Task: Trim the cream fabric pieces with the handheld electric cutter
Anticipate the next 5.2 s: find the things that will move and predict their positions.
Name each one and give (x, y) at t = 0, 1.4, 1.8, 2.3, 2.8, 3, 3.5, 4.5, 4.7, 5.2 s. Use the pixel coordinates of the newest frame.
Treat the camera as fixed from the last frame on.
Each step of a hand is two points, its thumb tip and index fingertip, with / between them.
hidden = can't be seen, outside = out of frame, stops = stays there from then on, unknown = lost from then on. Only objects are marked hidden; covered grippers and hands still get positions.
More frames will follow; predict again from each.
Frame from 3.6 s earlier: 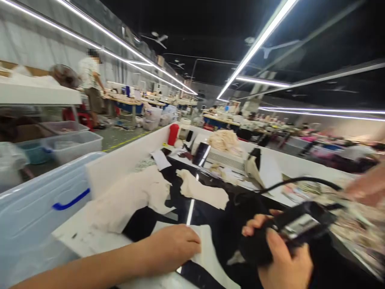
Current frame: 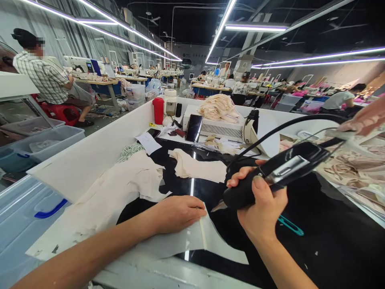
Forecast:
black handheld electric cutter: (276, 174) (267, 176) (276, 179) (265, 182) (264, 182) (278, 186) (288, 190) (322, 218) (307, 208) (295, 201)
curved cream fabric piece: (189, 236) (187, 235) (188, 234) (189, 235) (189, 236) (189, 236) (189, 235) (180, 222) stops
left hand: (202, 217)/(206, 217) (198, 217)/(204, 219) (205, 228)/(207, 226) (202, 230)/(207, 228) (203, 230)/(206, 229) (198, 226)/(205, 230) (200, 228)/(205, 227) (207, 245)/(213, 247) stops
right hand: (249, 173)/(257, 166) (243, 177)/(252, 169) (254, 181)/(260, 171) (246, 182)/(253, 173) (241, 184)/(251, 175) (253, 188)/(261, 177) (266, 194)/(271, 182) (299, 224)/(297, 205) (287, 214)/(286, 195) (269, 204)/(275, 191)

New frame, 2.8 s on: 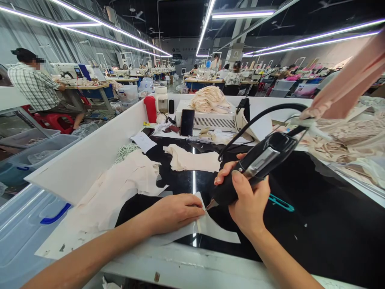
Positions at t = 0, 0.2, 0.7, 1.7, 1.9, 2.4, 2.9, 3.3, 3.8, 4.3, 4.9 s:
black handheld electric cutter: (256, 167) (268, 169) (278, 172) (309, 193) (295, 186) (285, 181) (274, 176) (258, 176) (275, 162) (309, 161) (309, 161)
curved cream fabric piece: (189, 225) (189, 225) (189, 224) (179, 213) (178, 213) (180, 214) (181, 214) (180, 213) (190, 217) (188, 216) (194, 198)
left hand: (201, 218)/(205, 217) (197, 215)/(204, 218) (199, 217)/(204, 215) (207, 231)/(212, 232) (206, 231)/(212, 233) (207, 229)/(213, 232) (208, 230)/(214, 230) (205, 228)/(212, 225) (204, 210)/(204, 214) (201, 189)/(202, 192) (191, 168)/(187, 164)
right hand: (230, 170)/(239, 161) (240, 172)/(248, 161) (250, 175)/(257, 164) (279, 198)/(280, 182) (269, 190)/(271, 175) (254, 183)/(260, 172) (245, 180)/(253, 169) (244, 174)/(250, 166) (270, 171)/(285, 157) unknown

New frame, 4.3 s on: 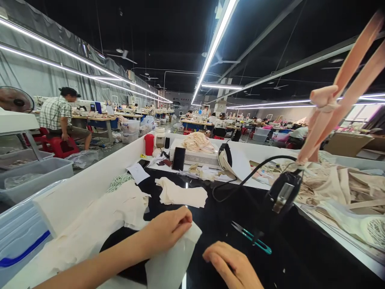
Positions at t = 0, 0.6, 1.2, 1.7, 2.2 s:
curved cream fabric piece: (171, 257) (178, 234) (184, 193) (183, 196) (180, 197)
left hand: (187, 225)/(188, 228) (179, 201)/(177, 198) (170, 182)/(174, 179) (166, 189)/(170, 185) (143, 180)/(145, 181)

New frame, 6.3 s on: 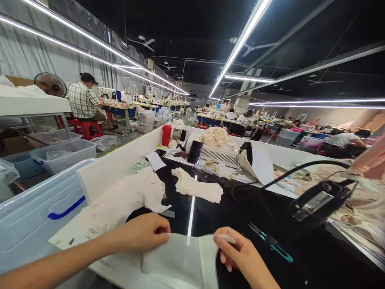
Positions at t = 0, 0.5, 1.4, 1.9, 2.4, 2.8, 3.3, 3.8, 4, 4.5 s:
black handheld electric cutter: (310, 210) (310, 210) (310, 210) (310, 210) (310, 210) (301, 205) (283, 227) (274, 224) stops
curved cream fabric piece: (183, 261) (184, 246) (186, 235) (184, 236) stops
left hand: (163, 240)/(164, 246) (192, 251)/(197, 250) (199, 258)/(207, 248) (199, 258)/(207, 248) (205, 265)/(208, 259) (210, 276)/(205, 272) (212, 266)/(208, 272) (214, 269)/(212, 273) (213, 267)/(211, 269) (211, 260)/(212, 267)
right hand: (211, 233)/(212, 240) (212, 226)/(210, 229) (223, 269)/(212, 263) outside (314, 253)/(369, 233) (283, 208)/(297, 200) (266, 242)/(269, 211) (253, 234)/(261, 213) stops

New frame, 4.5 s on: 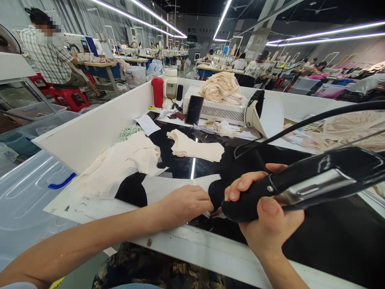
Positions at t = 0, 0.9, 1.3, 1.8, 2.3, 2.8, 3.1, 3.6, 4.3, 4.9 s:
black handheld electric cutter: hidden hidden hidden (294, 178) (296, 180) hidden (325, 172) (320, 157) (309, 155) (304, 157)
curved cream fabric piece: (180, 191) (181, 191) (180, 190) (180, 189) (180, 190) (180, 189) (179, 193) (173, 199) (169, 199) (169, 199)
left hand: (207, 208)/(208, 213) (204, 213)/(207, 216) (203, 213)/(207, 216) (203, 213)/(207, 215) (204, 214)/(208, 215) (202, 213)/(207, 212) (198, 218)/(200, 220) (209, 207)/(214, 203) (208, 204)/(212, 200) (208, 203)/(211, 200)
right hand: (259, 191)/(268, 170) (259, 191)/(267, 169) (264, 184)/(275, 166) (255, 181)/(268, 167) (255, 182)/(266, 167) (264, 183)/(274, 165) (268, 173)/(281, 159) (264, 157)/(279, 149) (257, 157)/(269, 153) (258, 158)/(271, 153)

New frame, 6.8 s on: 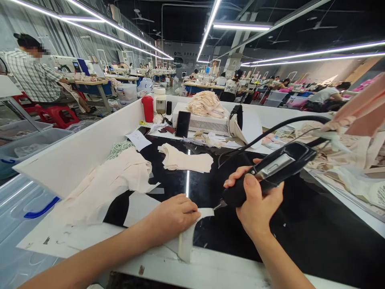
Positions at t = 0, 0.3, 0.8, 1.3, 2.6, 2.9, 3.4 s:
black handheld electric cutter: (268, 173) (259, 170) (256, 171) (262, 171) (269, 178) (274, 184) (281, 192)
left hand: (195, 216)/(199, 218) (195, 215)/(199, 218) (196, 215)/(198, 218) (196, 215)/(200, 218) (193, 214)/(200, 216) (182, 216)/(193, 219) (190, 222)/(191, 223)
right hand: (243, 171)/(254, 164) (238, 168)/(248, 162) (235, 168)/(244, 164) (240, 169)/(250, 166) (242, 177)/(254, 169) (243, 183)/(258, 173) (244, 189)/(261, 181)

